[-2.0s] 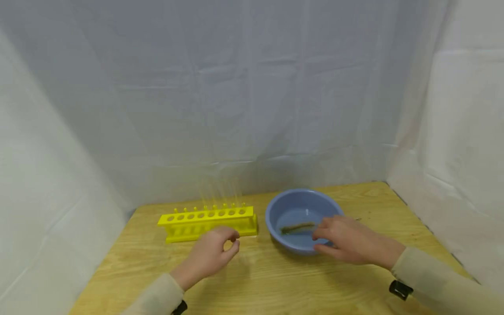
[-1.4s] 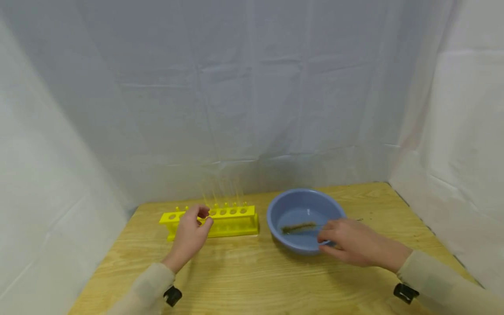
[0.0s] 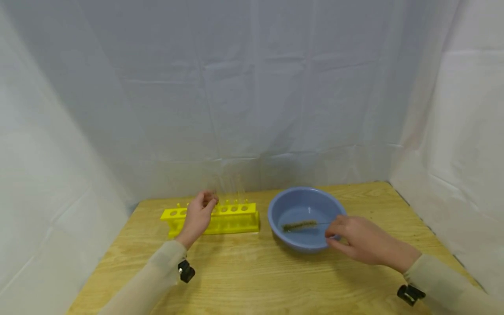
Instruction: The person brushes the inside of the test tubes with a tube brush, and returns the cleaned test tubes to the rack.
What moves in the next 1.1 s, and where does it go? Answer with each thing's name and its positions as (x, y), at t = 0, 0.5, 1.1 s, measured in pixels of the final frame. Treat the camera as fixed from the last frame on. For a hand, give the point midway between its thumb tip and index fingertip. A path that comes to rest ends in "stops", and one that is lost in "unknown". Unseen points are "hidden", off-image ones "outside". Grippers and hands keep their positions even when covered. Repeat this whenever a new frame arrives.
clear glass test tube: (206, 191) (205, 189) (200, 177)
left hand: (212, 194) (208, 189) (199, 176)

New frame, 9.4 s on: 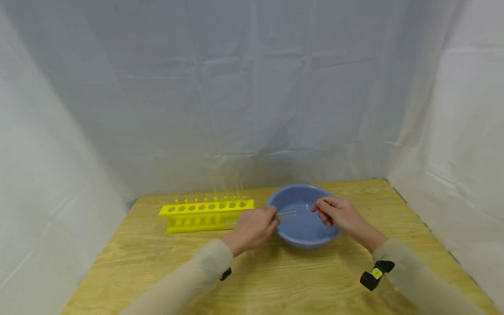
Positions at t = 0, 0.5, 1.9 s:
wire-handled tube brush with brown bristles: (288, 213) (275, 216) (281, 217)
right hand: (306, 206) (295, 211) (309, 213)

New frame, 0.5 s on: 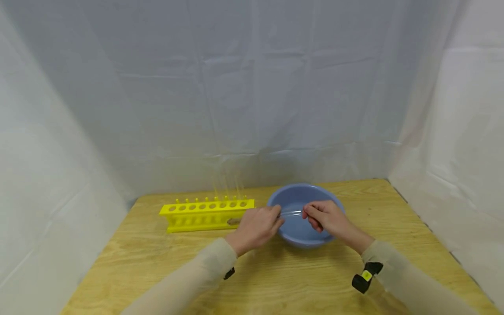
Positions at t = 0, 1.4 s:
right hand: (296, 210) (310, 212)

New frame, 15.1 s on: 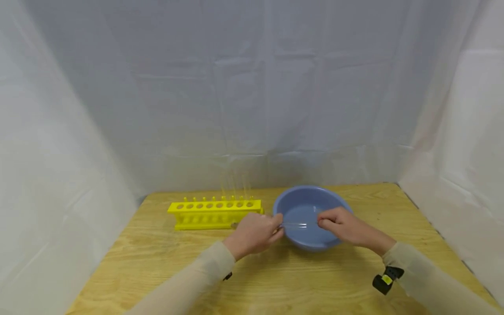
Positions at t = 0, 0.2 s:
wire-handled tube brush with brown bristles: (280, 225) (292, 221)
right hand: (315, 222) (325, 219)

